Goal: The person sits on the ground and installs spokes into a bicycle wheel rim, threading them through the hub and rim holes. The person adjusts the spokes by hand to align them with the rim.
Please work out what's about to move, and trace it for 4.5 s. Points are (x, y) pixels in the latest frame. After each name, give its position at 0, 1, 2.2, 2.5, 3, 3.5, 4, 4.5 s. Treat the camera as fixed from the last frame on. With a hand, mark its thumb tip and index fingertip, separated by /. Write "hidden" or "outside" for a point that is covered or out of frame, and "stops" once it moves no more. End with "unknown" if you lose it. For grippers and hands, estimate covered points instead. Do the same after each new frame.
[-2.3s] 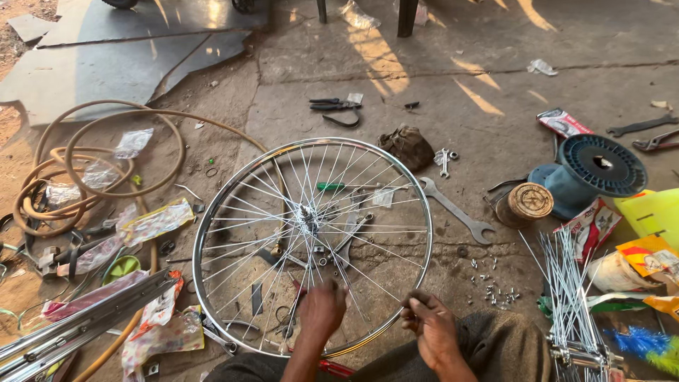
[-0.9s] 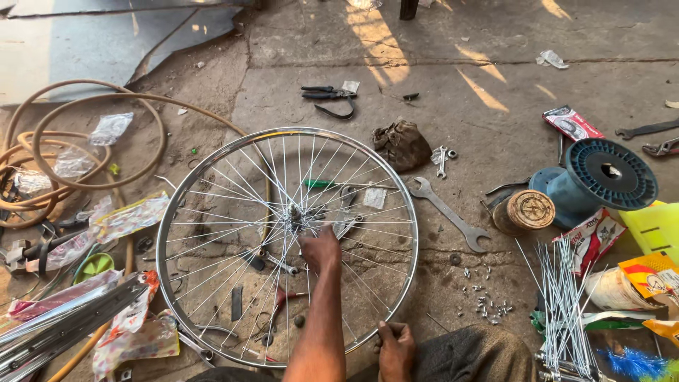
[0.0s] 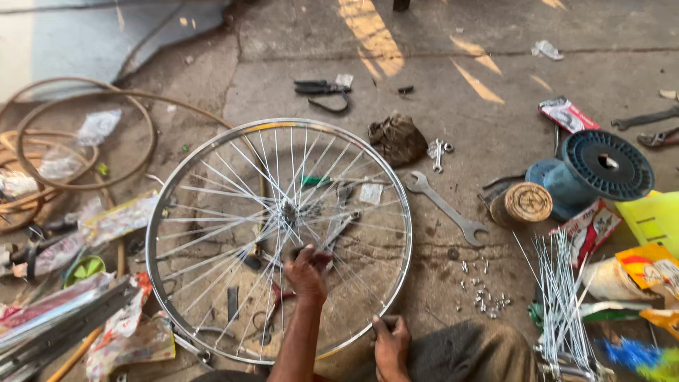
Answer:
left hand: (312, 246)/(311, 243) (334, 315)/(328, 319) (362, 286)/(356, 288) (359, 286)/(354, 290) (357, 287)/(353, 290) (356, 288)/(352, 291) (355, 289)/(351, 286) (366, 295)/(363, 304)
right hand: (373, 312)/(379, 316) (374, 297)/(376, 299) (366, 308)/(370, 304) (365, 307)/(368, 302) (364, 306)/(367, 303) (363, 308)/(366, 306) (365, 302)/(371, 298) (366, 304)/(370, 300)

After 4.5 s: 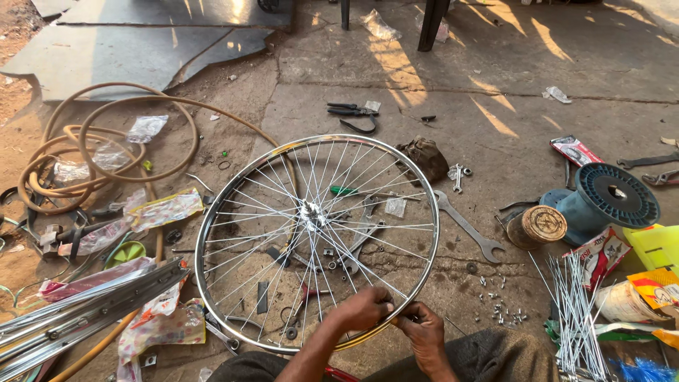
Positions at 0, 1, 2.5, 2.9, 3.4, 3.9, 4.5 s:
silver spoked bicycle wheel: (316, 239) (315, 241) (314, 243) (313, 244) (303, 249) stops
left hand: (395, 306)/(391, 316) (392, 305)/(382, 317) (386, 309)/(381, 322) (387, 308)/(377, 324) (371, 320)/(370, 322) (377, 317)/(378, 318) (377, 306)/(380, 316)
right hand: (393, 317)/(397, 313) (394, 322)/(398, 318) (389, 324)/(393, 321) (389, 325)/(392, 320) (365, 349)/(367, 341) (419, 320)/(411, 314) (421, 322)/(419, 310)

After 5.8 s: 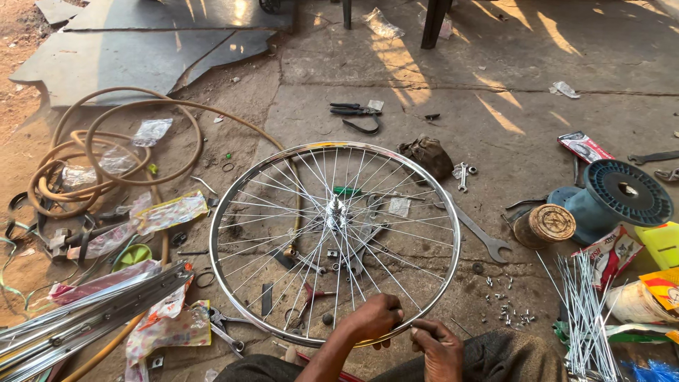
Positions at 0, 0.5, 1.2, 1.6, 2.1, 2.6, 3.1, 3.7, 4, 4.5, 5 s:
left hand: (401, 312)/(399, 323) (403, 314)/(403, 326) (402, 313)/(402, 323) (403, 314)/(402, 322) (400, 311)/(393, 324) (402, 317)/(400, 326) (399, 314)/(395, 325) (399, 313)/(393, 327) (392, 317)/(386, 334) (343, 304)/(336, 306) (355, 269)/(337, 260)
right hand: (416, 332)/(416, 324) (402, 331)/(408, 330) (405, 328)/(410, 328) (403, 324)/(411, 324) (403, 326)/(408, 322) (406, 325)/(411, 322) (406, 326)/(410, 322) (405, 326)/(408, 323) (400, 334)/(401, 331) (423, 316)/(421, 308) (414, 316)/(417, 315)

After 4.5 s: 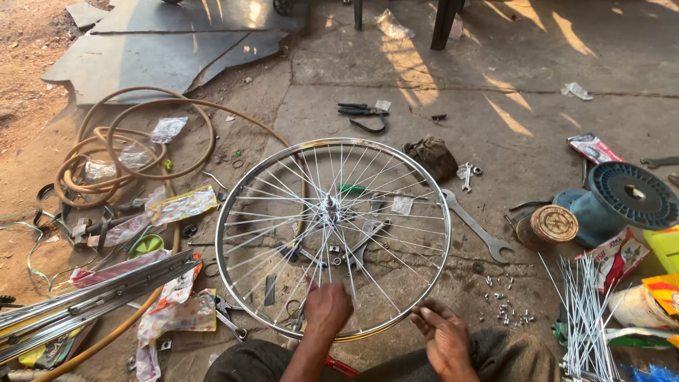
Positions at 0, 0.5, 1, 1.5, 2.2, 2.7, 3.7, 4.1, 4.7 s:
left hand: (349, 294)/(343, 296) (362, 261)/(345, 252) (351, 257)/(352, 248) (355, 272)/(350, 263) (348, 265)/(359, 265) (359, 303)/(360, 302) (386, 310)/(381, 308) stops
right hand: (428, 309)/(426, 302) (419, 309)/(422, 308) (418, 310)/(422, 309) (417, 317)/(422, 318) (417, 308)/(421, 309) (412, 304)/(416, 303) (403, 326)/(402, 322) (390, 327)/(394, 324) (387, 327)/(393, 326)

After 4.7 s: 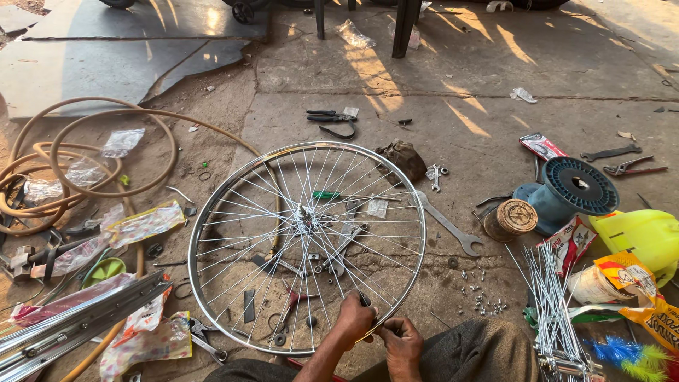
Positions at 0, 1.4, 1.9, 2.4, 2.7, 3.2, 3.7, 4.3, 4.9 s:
silver spoked bicycle wheel: (307, 242) (303, 244) (301, 243) (300, 244) (299, 244) (298, 244) (295, 245) stops
left hand: (374, 309)/(367, 306) (371, 311)/(365, 322) (371, 312)/(366, 322) (371, 311)/(364, 322) (370, 310)/(362, 324) (369, 315)/(363, 327) (365, 318)/(363, 327) (363, 314)/(361, 298) (374, 314)/(367, 316)
right hand: (377, 326)/(383, 324) (374, 328)/(379, 321) (375, 325)/(380, 321) (373, 325)/(378, 322) (374, 325)/(379, 322) (370, 326)/(376, 324) (368, 327)/(374, 324) (361, 336)/(365, 331) (397, 323)/(393, 316)

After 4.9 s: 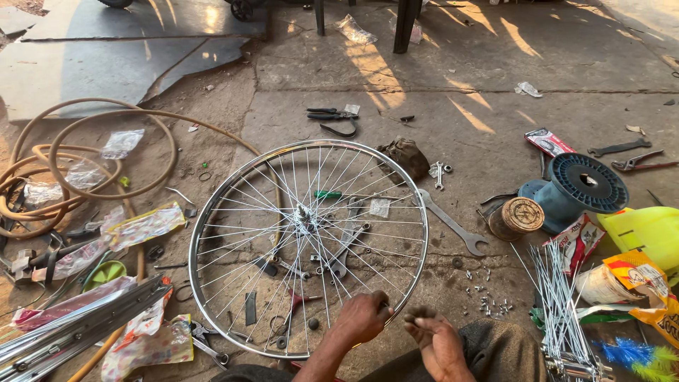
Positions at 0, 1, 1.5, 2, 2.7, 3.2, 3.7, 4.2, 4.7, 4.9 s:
left hand: (391, 309)/(383, 311) (385, 307)/(383, 315) (379, 307)/(380, 317) (379, 307)/(380, 318) (378, 308)/(374, 319) (381, 312)/(379, 322) (378, 307)/(372, 322) (381, 314)/(379, 322) (383, 315)/(377, 321) (389, 321)/(381, 314)
right hand: (414, 318)/(409, 312) (401, 319)/(399, 320) (388, 319)/(390, 313) (380, 317)/(385, 314) (383, 322)/(387, 319) (384, 321)/(387, 321) (385, 324)/(387, 323) (383, 322)/(385, 324) (407, 299)/(404, 296) (395, 272)/(398, 273)

